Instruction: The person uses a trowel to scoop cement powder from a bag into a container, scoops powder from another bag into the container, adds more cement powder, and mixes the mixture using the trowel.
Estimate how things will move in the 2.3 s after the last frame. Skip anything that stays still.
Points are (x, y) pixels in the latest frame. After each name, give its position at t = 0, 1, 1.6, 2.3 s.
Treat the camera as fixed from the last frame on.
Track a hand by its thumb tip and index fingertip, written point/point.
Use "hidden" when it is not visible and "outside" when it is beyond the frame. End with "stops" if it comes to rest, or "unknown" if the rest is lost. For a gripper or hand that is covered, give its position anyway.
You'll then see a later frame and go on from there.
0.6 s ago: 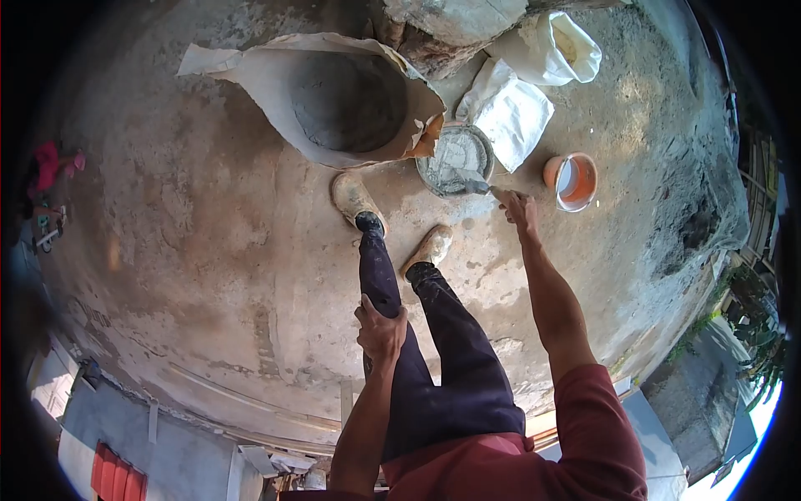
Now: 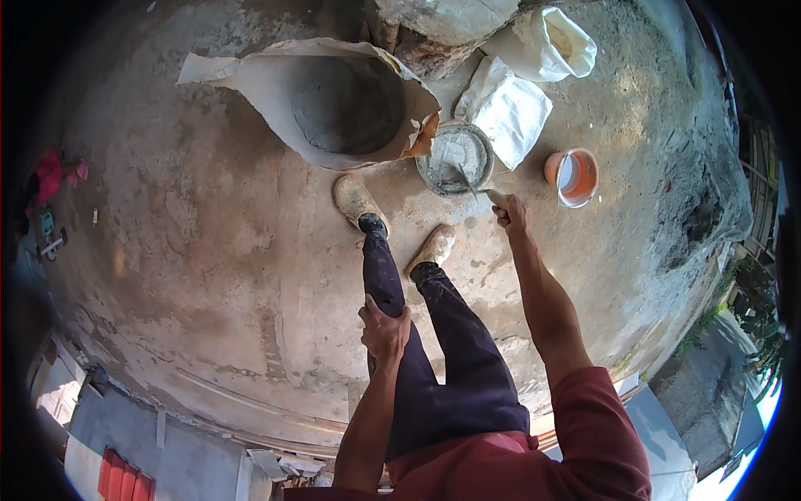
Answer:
metal trowel: (468, 184) (472, 171) (460, 137) (457, 145)
right hand: (508, 190)/(498, 194) (483, 160)/(488, 165) (473, 121)/(480, 125) (472, 149)/(471, 148)

